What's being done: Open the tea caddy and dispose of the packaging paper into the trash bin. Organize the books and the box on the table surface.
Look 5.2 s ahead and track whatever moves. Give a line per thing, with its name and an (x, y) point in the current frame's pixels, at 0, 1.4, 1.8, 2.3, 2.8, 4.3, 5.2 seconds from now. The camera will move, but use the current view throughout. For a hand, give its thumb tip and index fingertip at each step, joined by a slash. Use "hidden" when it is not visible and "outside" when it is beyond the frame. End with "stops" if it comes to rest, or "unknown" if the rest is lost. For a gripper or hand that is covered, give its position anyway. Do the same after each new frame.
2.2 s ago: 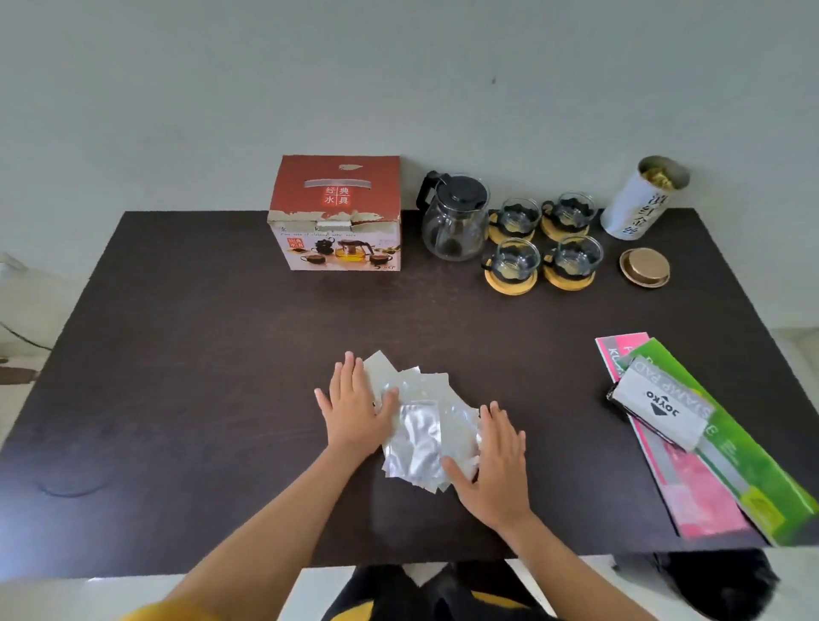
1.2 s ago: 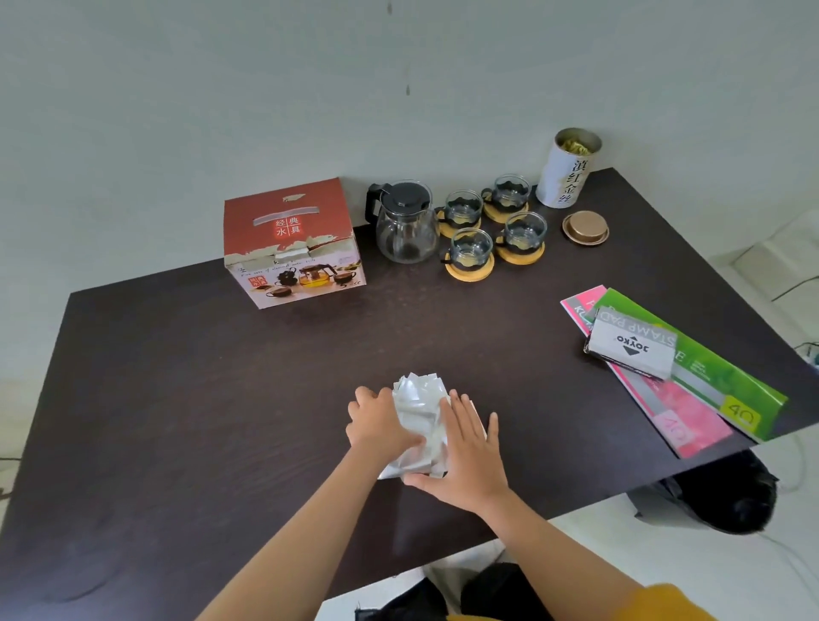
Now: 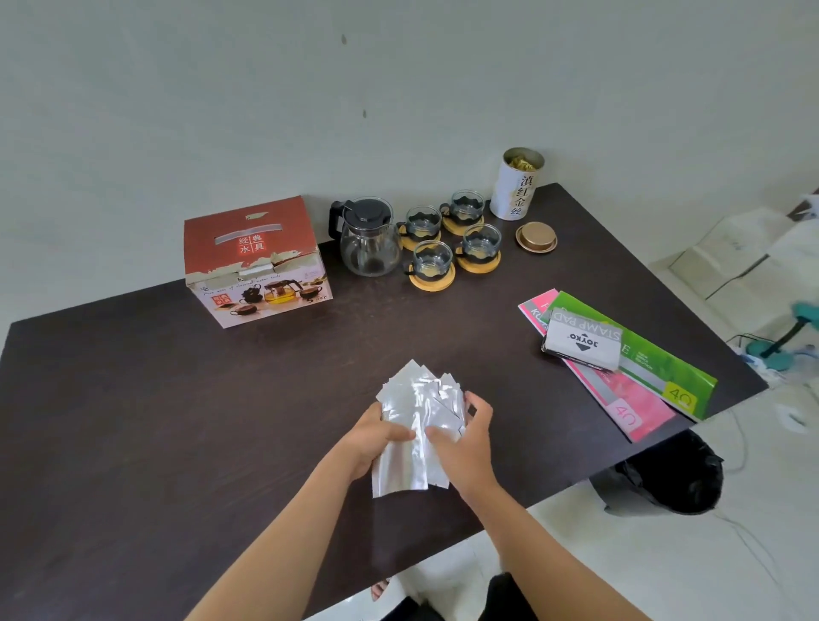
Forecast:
bunch of silver foil wrappers: (417, 425) (794, 491) (755, 472) (745, 444) hidden hidden hidden
green receipt book: (630, 355) (630, 355) (630, 355) (630, 355) (630, 355) (611, 359) (601, 363)
left hand: (416, 436)/(409, 410) (779, 484)/(748, 460) (740, 466)/(711, 452) (762, 448)/(708, 439) (756, 449)/(724, 441) (651, 423)/(615, 405) (641, 435)/(620, 405)
right hand: (430, 432)/(462, 397) (809, 499)/(818, 504) (764, 476)/(773, 484) (789, 463)/(790, 469) (796, 442)/(783, 438) (670, 414)/(643, 391) (655, 419)/(632, 404)

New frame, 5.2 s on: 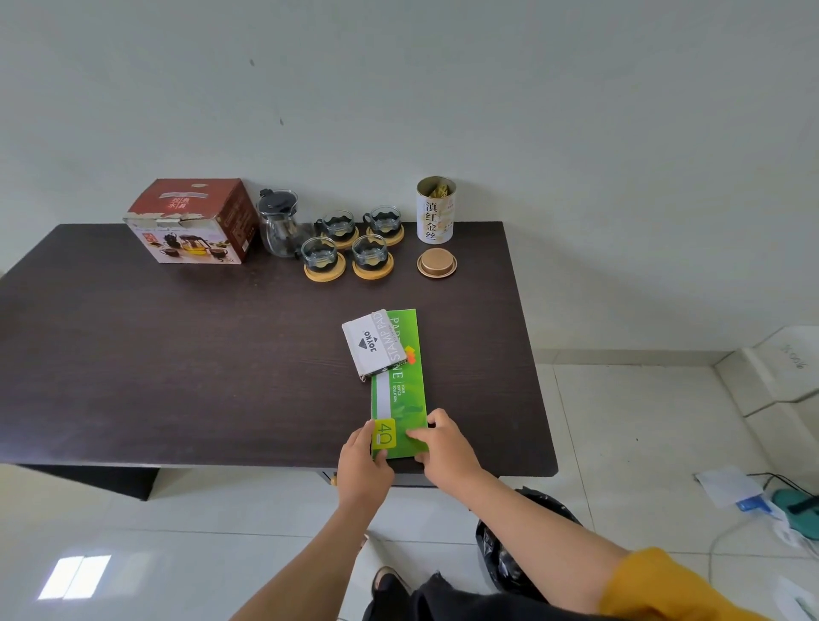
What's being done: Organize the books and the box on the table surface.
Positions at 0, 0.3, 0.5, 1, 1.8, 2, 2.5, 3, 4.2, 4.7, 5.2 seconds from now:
green receipt book: (398, 383) (398, 383) (398, 382) (401, 385) (407, 396) (406, 395) (401, 390) (400, 392) (489, 291) (488, 279) (488, 266)
Joyko stamp pad box: (374, 342) (374, 342) (374, 342) (374, 342) (397, 336) (397, 336) (396, 336) (396, 337) (483, 245) (484, 236) (485, 228)
left hand: (380, 454)/(381, 421) (381, 452)/(379, 420) (381, 454)/(378, 421) (365, 387)/(345, 368) (375, 340)/(380, 342) (375, 337)/(376, 343) (379, 334)/(375, 335) (377, 337)/(369, 334) (478, 237)/(453, 232) (483, 240)/(457, 228) (488, 308)/(471, 282)
right hand: (419, 453)/(408, 431) (423, 452)/(409, 427) (420, 453)/(409, 427) (401, 395)/(413, 376) (416, 338)/(416, 344) (416, 336)/(415, 344) (417, 335)/(417, 340) (410, 338)/(410, 346) (502, 235)/(508, 238) (503, 233)/(512, 231) (499, 309)/(509, 284)

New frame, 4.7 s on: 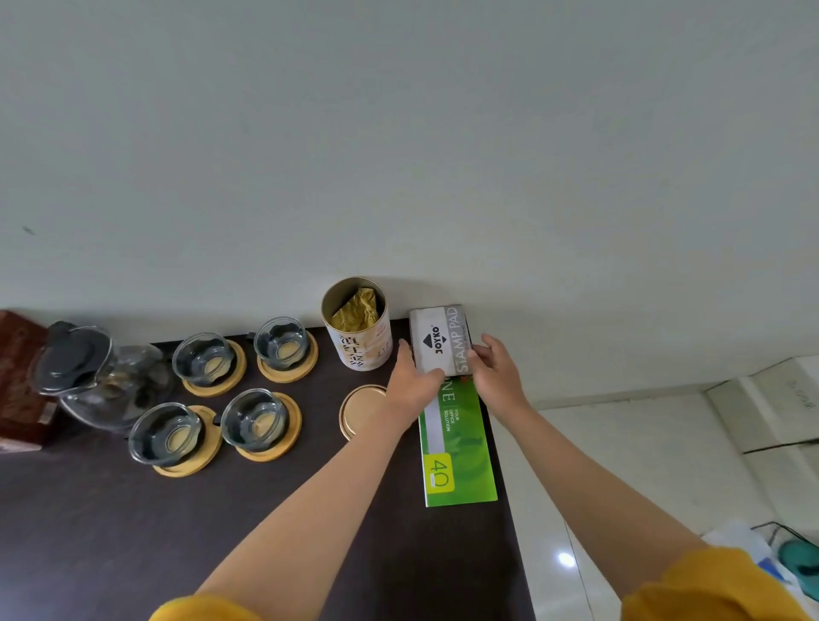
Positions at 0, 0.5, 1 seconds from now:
left hand: (439, 374)/(399, 341) (455, 520)/(425, 461) (454, 536)/(428, 465)
right hand: (468, 351)/(481, 336) (474, 506)/(486, 453) (489, 505)/(486, 465)

